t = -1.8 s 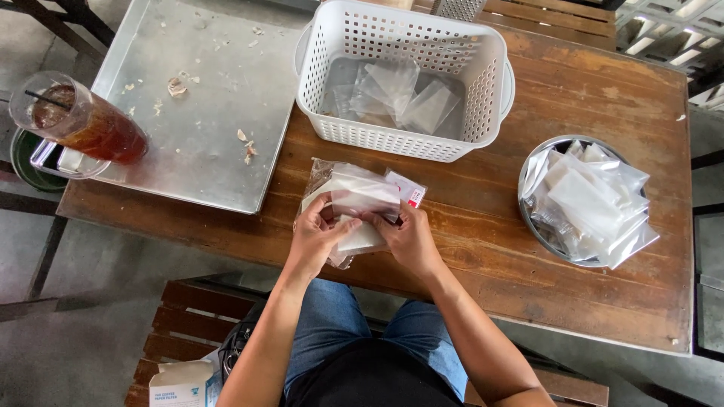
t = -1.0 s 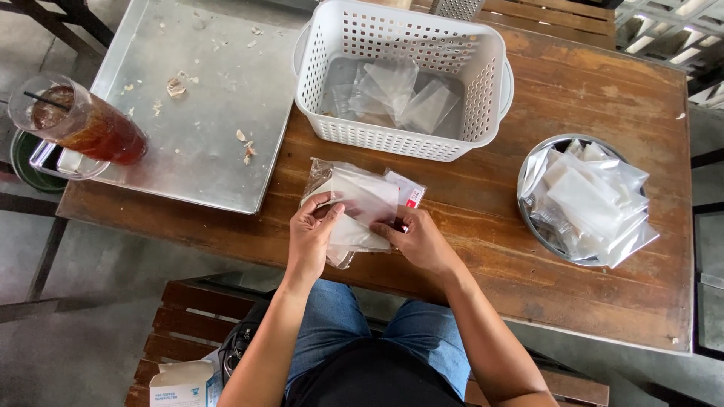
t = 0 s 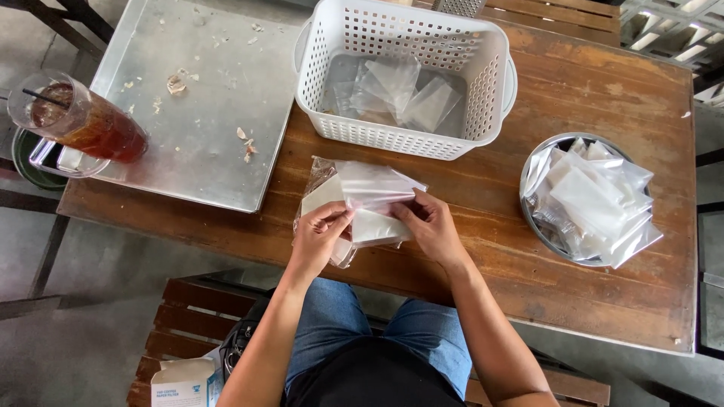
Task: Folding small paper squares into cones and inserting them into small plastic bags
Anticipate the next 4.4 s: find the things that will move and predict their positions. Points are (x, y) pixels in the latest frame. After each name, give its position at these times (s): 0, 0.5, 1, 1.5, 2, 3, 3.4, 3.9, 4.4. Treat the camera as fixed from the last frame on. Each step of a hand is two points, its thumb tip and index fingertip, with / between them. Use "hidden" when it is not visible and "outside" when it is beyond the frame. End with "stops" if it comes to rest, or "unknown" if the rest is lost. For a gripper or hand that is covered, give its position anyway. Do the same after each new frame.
translucent small plastic bags: (376, 190) (376, 189) (379, 211) (379, 203) (385, 224) (380, 211) (378, 221) (370, 214) (367, 212)
left hand: (353, 215)/(359, 207) (355, 217)/(363, 210) (351, 222)/(365, 225) (347, 232)/(362, 227) (350, 218)/(359, 206) (336, 214)/(350, 190) (358, 226)/(367, 204) (354, 221)/(362, 212) (360, 214)/(363, 224)
right hand: (390, 206)/(387, 205) (394, 204)/(390, 206) (404, 203)/(393, 206) (403, 218)/(393, 219) (414, 209)/(414, 225) (400, 217)/(401, 194) (393, 222)/(395, 193) (386, 211)/(399, 185) (384, 208)/(388, 204)

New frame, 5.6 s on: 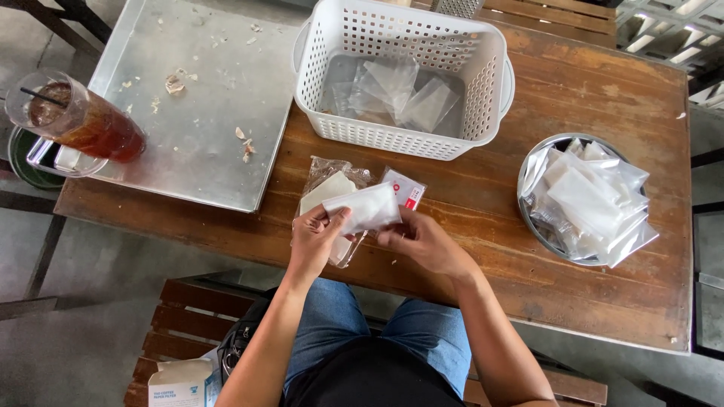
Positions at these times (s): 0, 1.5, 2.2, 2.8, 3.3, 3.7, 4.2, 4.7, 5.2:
translucent small plastic bags: (364, 209) (370, 186) hidden hidden hidden hidden hidden hidden hidden
red-labelled pack of plastic bags: (403, 194) (403, 194) (385, 208) (392, 204) (392, 204) (392, 208) (391, 212) (392, 219) (402, 202)
left hand: (352, 210)/(353, 210) (348, 207)/(354, 210) (343, 205)/(353, 206) (343, 208)/(354, 208) (345, 207)/(354, 207) (345, 207)/(355, 207) (364, 218)/(369, 213) (374, 227)/(377, 218) (353, 209)/(350, 195)
right hand: (380, 240)/(377, 224) (376, 224)/(367, 201) (402, 198)/(394, 175) (383, 223)/(392, 192) (377, 225)/(409, 175) (380, 222)/(409, 177) (380, 209)/(408, 181) (387, 212)/(404, 196) (408, 187)/(419, 185)

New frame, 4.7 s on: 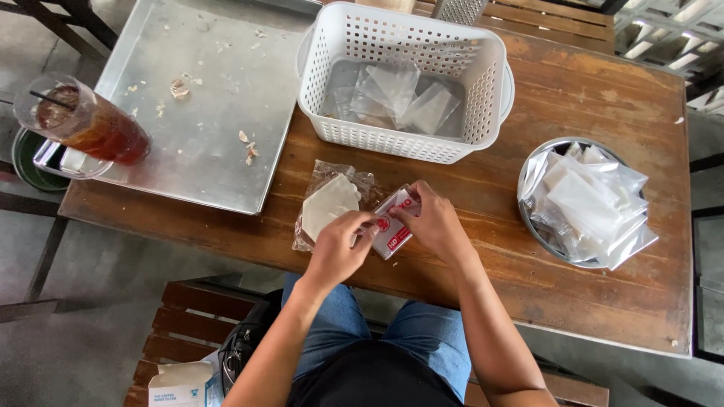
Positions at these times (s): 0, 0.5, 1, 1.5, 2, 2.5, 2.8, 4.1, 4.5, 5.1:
red-labelled pack of plastic bags: (394, 222) (403, 204) (396, 205) stops
left hand: (376, 230)/(378, 221) (354, 211)/(352, 198) (371, 223)/(365, 208) (372, 214)/(357, 223) (362, 211)/(356, 214) (366, 216)/(356, 217) (369, 215)/(360, 218) (361, 213)/(366, 218) (350, 207)/(358, 205) (346, 208)/(350, 211)
right hand: (388, 215)/(405, 199) (410, 190)/(420, 188) (410, 191)/(415, 189) (404, 198)/(408, 197) (407, 193)/(411, 193) (409, 193)/(413, 192) (408, 194)/(411, 193) (392, 201)/(400, 203) (394, 202)/(400, 205) (403, 198)/(405, 200)

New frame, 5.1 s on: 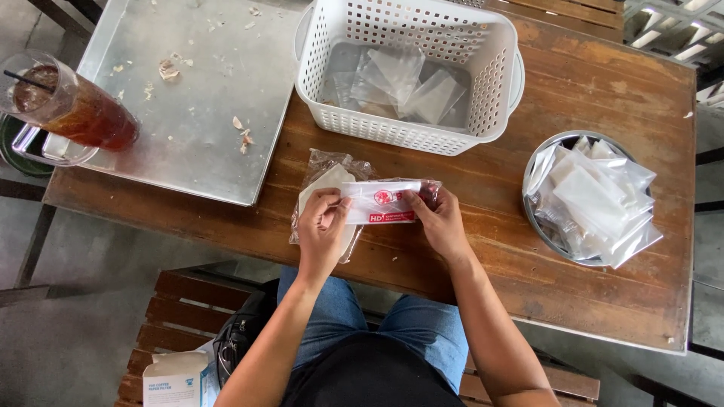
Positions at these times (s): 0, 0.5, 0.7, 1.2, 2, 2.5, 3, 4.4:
red-labelled pack of plastic bags: (396, 201) (400, 202) (405, 201) (438, 189) (445, 191) stops
folded bunch of translucent plastic bags: (358, 202) (356, 203) (355, 201) (355, 187) (368, 210) stops
left hand: (346, 201)/(350, 204) (333, 191)/(342, 205) (322, 190)/(334, 203) (326, 188)/(332, 202) (354, 208)/(347, 207) (352, 206)/(344, 209) (349, 201)/(354, 206) (339, 204)/(341, 209)
right hand: (405, 191)/(406, 193) (399, 198)/(399, 194) (401, 195)/(399, 193) (444, 188)/(474, 166) (383, 207)/(385, 195) (385, 203)/(385, 194) (389, 202)/(390, 206) (404, 197)/(409, 185)

